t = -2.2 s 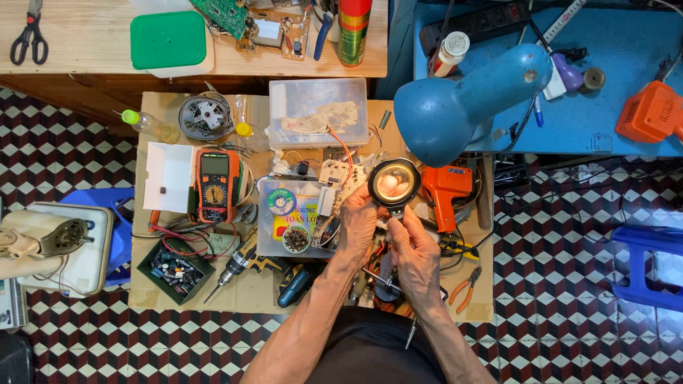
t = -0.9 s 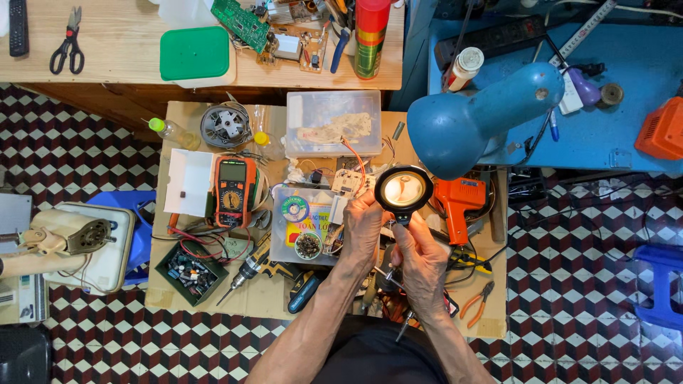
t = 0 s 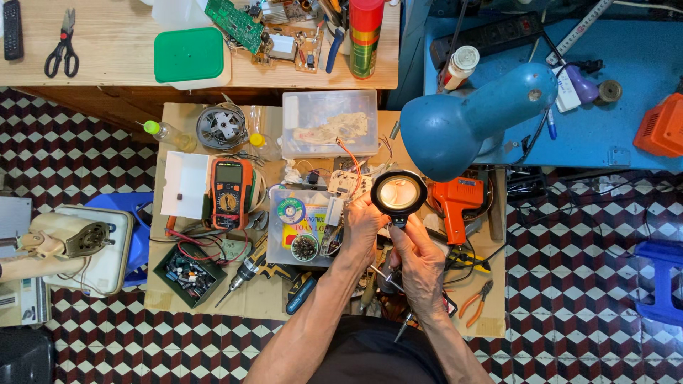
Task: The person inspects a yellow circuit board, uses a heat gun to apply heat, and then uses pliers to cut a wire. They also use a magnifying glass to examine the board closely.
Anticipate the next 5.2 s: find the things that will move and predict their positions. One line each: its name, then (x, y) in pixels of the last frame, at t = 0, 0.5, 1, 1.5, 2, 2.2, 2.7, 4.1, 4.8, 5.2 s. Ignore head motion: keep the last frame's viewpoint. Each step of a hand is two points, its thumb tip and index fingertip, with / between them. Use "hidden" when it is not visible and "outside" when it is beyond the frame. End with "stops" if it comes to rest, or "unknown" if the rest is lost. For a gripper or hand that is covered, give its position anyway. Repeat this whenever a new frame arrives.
magnifying glass on clip stand: (399, 197) (398, 198) (397, 197) (397, 196) (398, 197) (398, 197) (399, 196) (407, 208) outside outside
tiny black electronic component: (398, 192) (397, 193) (396, 193) (396, 192) (397, 192) (397, 192) (398, 192) hidden (378, 232) (377, 231)
left hand: (389, 198)/(395, 196) (389, 199)/(395, 189) (388, 193)/(395, 187) (389, 194)/(396, 186) (389, 193)/(396, 184) (389, 192)/(396, 184) (388, 193)/(397, 184) (387, 199)/(393, 191) (368, 231)/(371, 232) (363, 231)/(366, 229)
right hand: (394, 233)/(390, 216) (393, 234)/(389, 217) (392, 233)/(389, 217) (392, 233)/(388, 217) (393, 232)/(388, 216) (394, 232)/(390, 216) (394, 233)/(390, 216) (406, 243)/(405, 227) outside (629, 101)/(628, 97)

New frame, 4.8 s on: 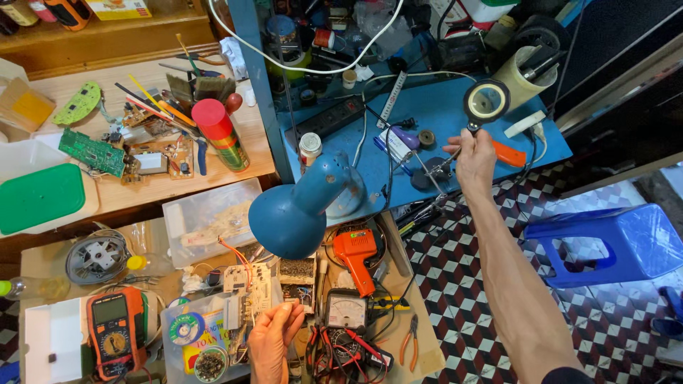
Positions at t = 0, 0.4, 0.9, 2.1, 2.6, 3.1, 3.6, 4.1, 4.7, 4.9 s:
magnifying glass on clip stand: (483, 107) (448, 90) (332, 149) stops
tiny black electronic component: (295, 304) (291, 304) (292, 314) outside outside outside (197, 374) (184, 324) (209, 298) (215, 295)
spray can with red cap: (221, 135) (221, 135) (221, 135) (221, 135) (221, 135) (221, 135) (221, 135) (221, 135) (208, 128) (201, 122)
tangled red and black test leads: (341, 352) (341, 352) (341, 352) (341, 352) (341, 352) (354, 340) (335, 383) hidden hidden hidden
left hand: (284, 308)/(288, 306) (277, 310)/(281, 307) (286, 322)/(291, 319) outside outside outside outside/(196, 372) (171, 336)/(183, 326) (202, 301)/(206, 301) (209, 297)/(213, 298)
right hand: (464, 129)/(461, 137) (434, 133)/(433, 130) (339, 288)/(333, 293) (349, 380)/(346, 383) (312, 350)/(321, 353) (315, 336)/(328, 313) (259, 352)/(267, 335) (202, 221)/(216, 211) (227, 148)/(247, 136) (229, 141)/(250, 129)

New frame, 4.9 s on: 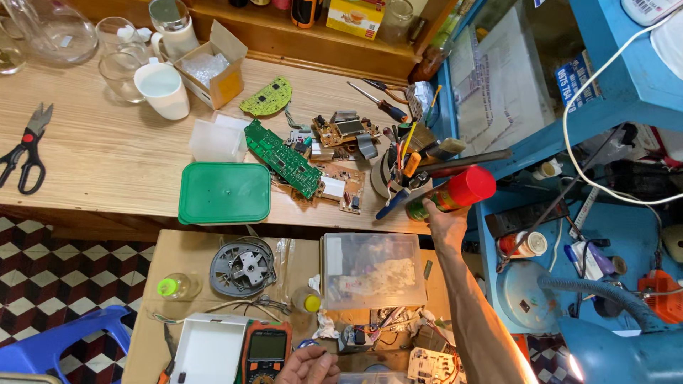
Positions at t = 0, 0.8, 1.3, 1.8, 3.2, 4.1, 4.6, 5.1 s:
tiny black electronic component: (329, 353) (340, 345) (341, 339) (348, 341) (352, 338) outside outside outside
white cup full of tools: (396, 174) (392, 173) (393, 173) (390, 173) (387, 181) (394, 200) stops
left hand: (325, 356)/(320, 352) (328, 348)/(328, 343) (331, 345)/(332, 339) (339, 346)/(338, 341) (344, 344)/(344, 338) outside outside outside
right hand: (423, 199)/(446, 194) (397, 187)/(409, 186) (407, 176)/(407, 174) (419, 182)/(424, 173) (406, 204)/(412, 198) (384, 372)/(378, 359) outside outside

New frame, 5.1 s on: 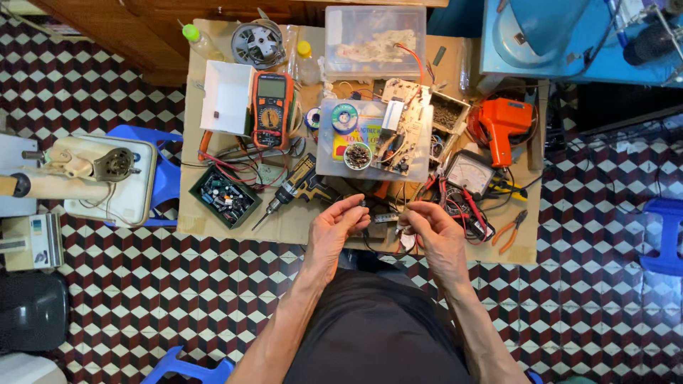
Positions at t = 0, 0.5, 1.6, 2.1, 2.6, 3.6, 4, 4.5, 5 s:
tiny black electronic component: (363, 203) (398, 217) (425, 205) (371, 177) (309, 185) (274, 182) (358, 172) (455, 156) (455, 112)
red-handled long-nose pliers: hidden hidden hidden hidden hidden (448, 193) (458, 232) (488, 210) (477, 161)
tangled red and black test leads: (457, 208) (457, 208) (457, 208) (457, 208) (460, 223) (442, 235) (475, 231) stops
left hand: (358, 210)/(362, 197) (387, 219)/(393, 210) (416, 208)/(419, 200) (359, 172)/(357, 173) (303, 188)/(302, 179) (269, 188)/(271, 180) (347, 173)/(351, 170) (447, 154)/(449, 150) (450, 115)/(450, 113)
right hand: (415, 216)/(409, 207) (410, 225)/(405, 217) (430, 210)/(419, 210) (462, 253)/(453, 252) (439, 243)/(451, 243) (441, 193)/(454, 188) (463, 221)/(464, 206) (480, 212)/(466, 218) (473, 170)/(455, 176)

